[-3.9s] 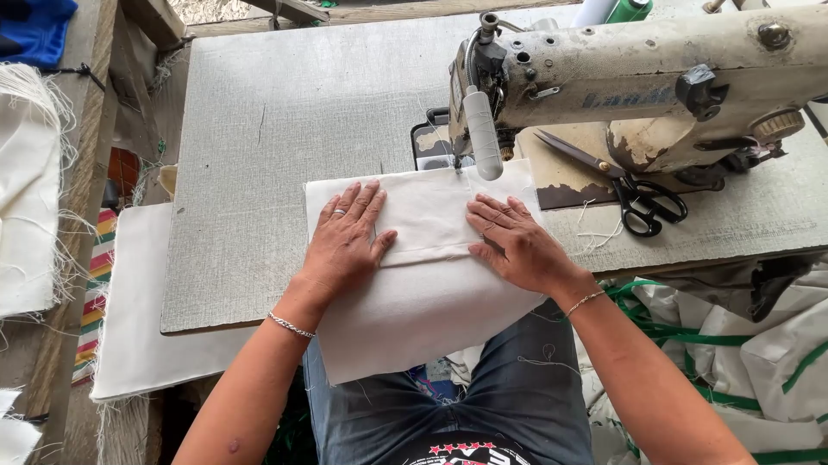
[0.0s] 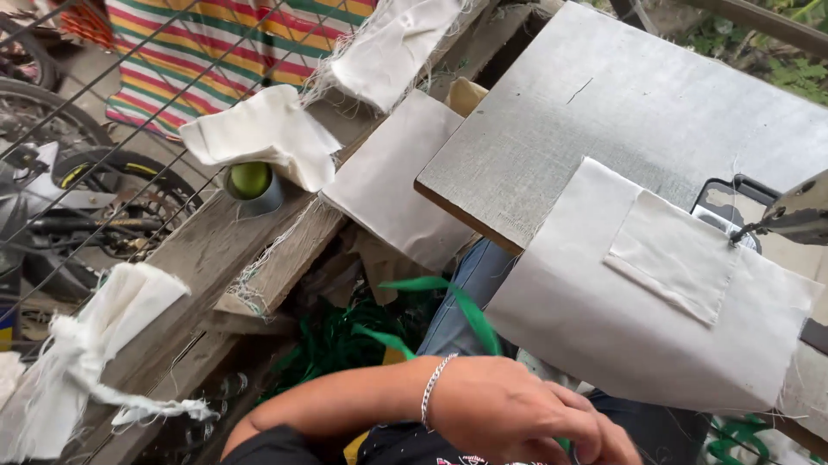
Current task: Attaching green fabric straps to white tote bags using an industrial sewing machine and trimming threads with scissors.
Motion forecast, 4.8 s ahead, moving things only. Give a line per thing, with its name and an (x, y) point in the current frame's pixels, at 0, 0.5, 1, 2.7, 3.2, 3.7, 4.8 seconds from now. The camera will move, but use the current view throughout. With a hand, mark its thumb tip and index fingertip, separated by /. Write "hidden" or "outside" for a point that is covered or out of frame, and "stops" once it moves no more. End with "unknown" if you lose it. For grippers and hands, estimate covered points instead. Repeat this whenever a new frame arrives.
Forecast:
green fabric strap: (468, 310) (510, 375) (620, 373) outside outside (591, 385) (689, 410)
left hand: (546, 461)/(571, 445) (468, 377)/(433, 352) (542, 304)/(512, 283) outside (520, 357)/(480, 333) (576, 403)/(564, 387) (627, 362)/(596, 331)

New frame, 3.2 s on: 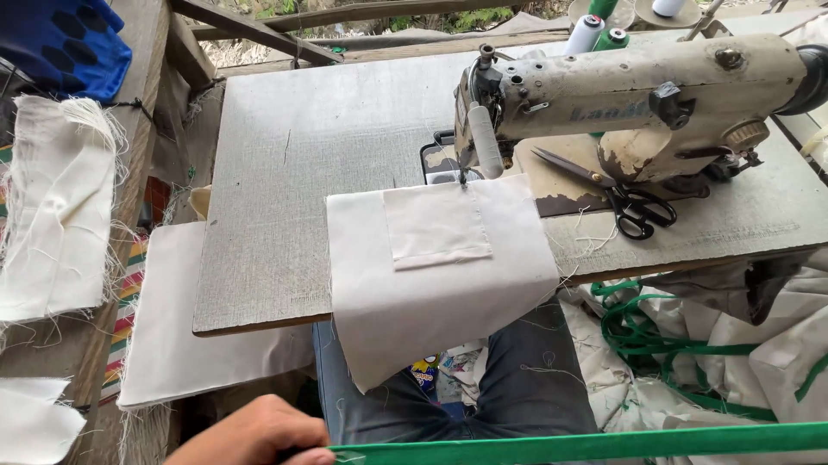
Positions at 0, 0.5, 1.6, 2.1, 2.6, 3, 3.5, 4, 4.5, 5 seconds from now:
green fabric strap: (608, 446) (433, 389) (485, 359) (485, 355) (437, 377) (411, 371) (487, 339) (508, 317) (509, 328) (519, 362)
left hand: (337, 449)/(296, 457) (412, 434)/(394, 431) (425, 364)/(391, 358) (458, 441)/(448, 380) (267, 363)/(254, 363) (352, 252)/(343, 234) (446, 210)/(456, 209) (452, 191)/(460, 191) (451, 203)/(460, 195) (464, 276)/(462, 275)

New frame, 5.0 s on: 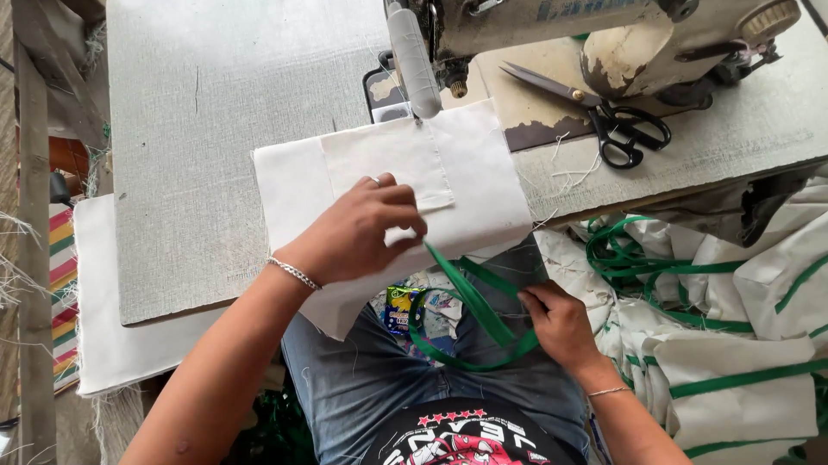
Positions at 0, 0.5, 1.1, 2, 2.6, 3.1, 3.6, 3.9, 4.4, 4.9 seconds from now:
green fabric strap: (492, 323) (498, 302) (460, 293) (456, 292) (472, 256) (460, 242) (449, 236) stops
left hand: (421, 239)/(418, 238) (462, 303)/(484, 283) (451, 242)/(425, 263) (460, 234)/(456, 229) (430, 159)/(424, 134) (430, 185)/(430, 155) (426, 182)/(427, 149) (429, 179)/(427, 146) (426, 176)/(425, 145) (426, 173)/(424, 143)
right hand: (523, 295)/(525, 291) (517, 300)/(510, 317) (480, 307)/(451, 319) (481, 296)/(457, 304) (475, 214)/(453, 202) (463, 209)/(441, 198) (448, 200)/(433, 187) (447, 192)/(432, 181) (447, 186)/(429, 179) (446, 185)/(429, 177)

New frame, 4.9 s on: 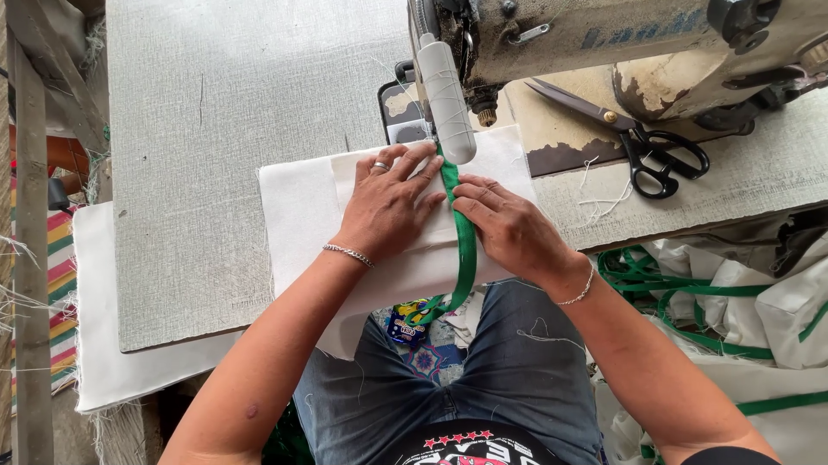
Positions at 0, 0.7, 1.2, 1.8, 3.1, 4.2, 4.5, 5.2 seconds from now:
white fabric panel with pocket: (406, 240) (407, 235) (409, 245) (409, 259) (396, 194) (391, 201) (392, 162) (376, 100)
green fabric strap: (467, 258) (467, 260) (472, 280) (478, 292) (463, 255) (474, 271) (465, 229) (456, 187)
left hand: (442, 196)/(441, 162) (447, 193)/(443, 170) (444, 230)/(450, 201) (445, 270)/(458, 237) (430, 214)/(441, 184) (446, 313)/(470, 276) (438, 271)/(461, 236) (435, 237)/(454, 205)
right hand: (464, 212)/(446, 204) (463, 211)/(447, 203) (471, 277)/(454, 245) (472, 328)/(470, 294) (457, 236)/(447, 209) (467, 336)/(468, 300) (468, 283)/(458, 255) (468, 237)/(449, 211)

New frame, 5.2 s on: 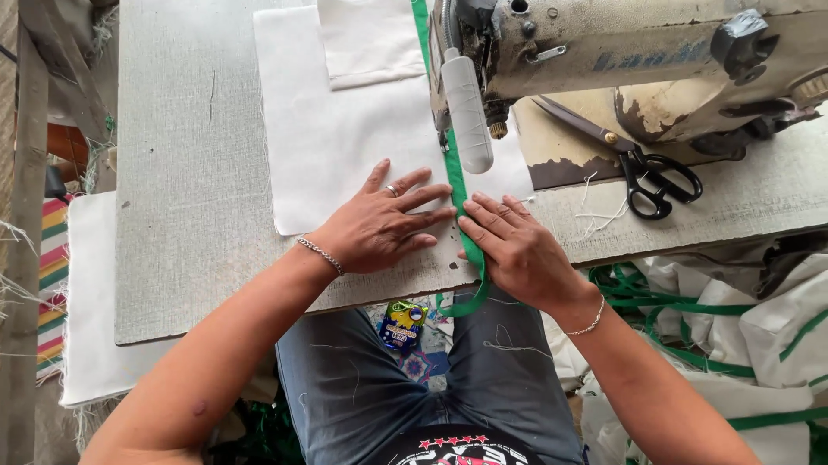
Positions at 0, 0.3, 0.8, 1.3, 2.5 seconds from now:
white fabric panel with pocket: (388, 108) (387, 109) (391, 108) (393, 103) (493, 241)
green fabric strap: (459, 196) (458, 194) (462, 203) (473, 245) (433, 161)
left hand: (436, 244)/(456, 214) (436, 245)/(456, 210) (438, 256)/(449, 209) (439, 251)/(446, 210) (421, 201)/(414, 205)

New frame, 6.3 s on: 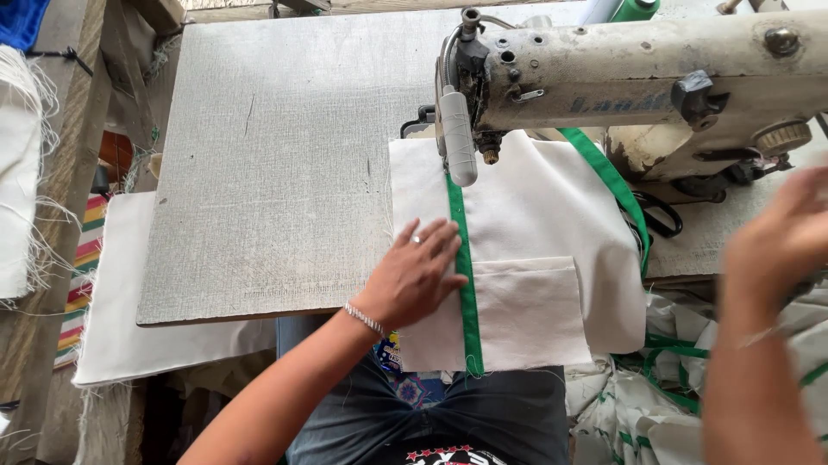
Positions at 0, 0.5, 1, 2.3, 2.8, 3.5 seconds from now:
white fabric panel with pocket: (517, 248) (521, 246) (518, 228) (518, 197) (517, 198) (524, 192)
left hand: (468, 279)/(462, 238) (457, 314)/(472, 278) (455, 293)/(465, 264) (472, 406)/(443, 382) (447, 328)/(475, 284) (456, 326)/(472, 283)

